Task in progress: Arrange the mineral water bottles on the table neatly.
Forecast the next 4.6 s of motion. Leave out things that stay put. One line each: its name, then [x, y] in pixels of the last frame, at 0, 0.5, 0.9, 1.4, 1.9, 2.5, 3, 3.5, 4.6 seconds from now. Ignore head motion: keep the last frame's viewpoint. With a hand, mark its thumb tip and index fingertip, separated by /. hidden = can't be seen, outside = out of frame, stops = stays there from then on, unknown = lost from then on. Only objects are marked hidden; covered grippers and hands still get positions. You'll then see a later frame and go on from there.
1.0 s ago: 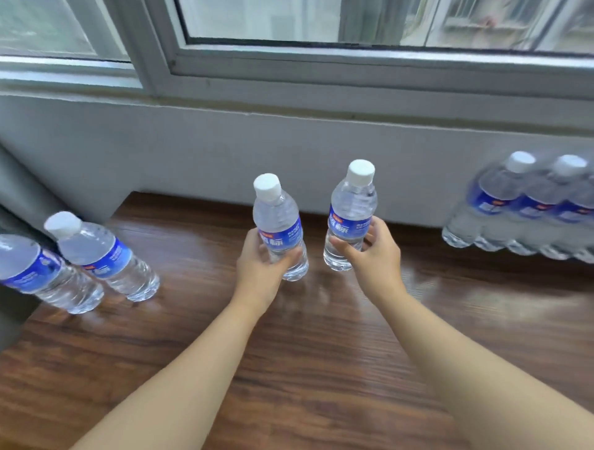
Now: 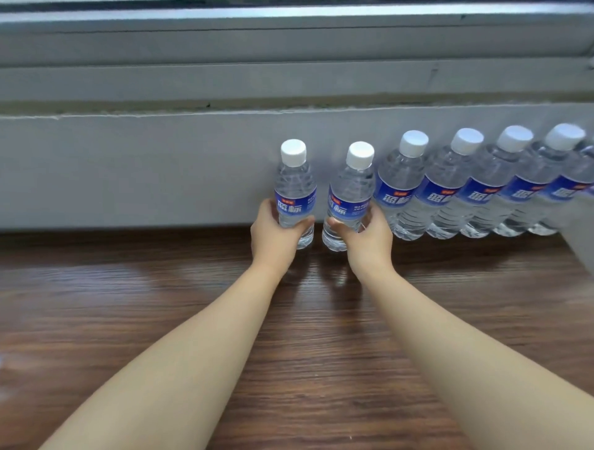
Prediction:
water bottle with blue label and white cap: [295, 197] [301, 192] [301, 193] [309, 191] [310, 190] [313, 190] stops
left hand: [314, 218]/[289, 202] [321, 216]/[291, 203] [310, 233]/[292, 204] [319, 231]/[295, 207] [321, 230]/[296, 208] [323, 229]/[297, 206] [324, 228]/[295, 213] [219, 290]/[213, 272] outside
right hand: [329, 219]/[352, 196] [330, 216]/[350, 197] [334, 225]/[359, 213] [340, 225]/[364, 213] [334, 220]/[361, 214] [343, 222]/[367, 210] [344, 223]/[364, 211] [277, 264]/[284, 249] outside

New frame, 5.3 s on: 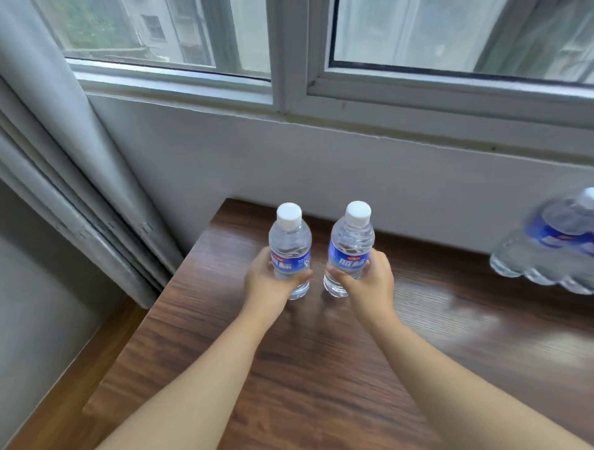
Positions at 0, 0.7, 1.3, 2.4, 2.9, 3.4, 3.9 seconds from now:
water bottle with blue label and white cap: [291, 253] [458, 227] [479, 218] [470, 220] [471, 218] stops
water bottle with blue label and white cap: [349, 251] [517, 236] [518, 230] [508, 226] stops
left hand: [312, 275]/[293, 252] [467, 250]/[443, 234] [498, 241]/[460, 223] [463, 257]/[449, 230] [466, 255]/[445, 235] stops
right hand: [328, 268]/[342, 254] [479, 249]/[498, 240] [485, 243]/[505, 228] [486, 256]/[499, 255] stops

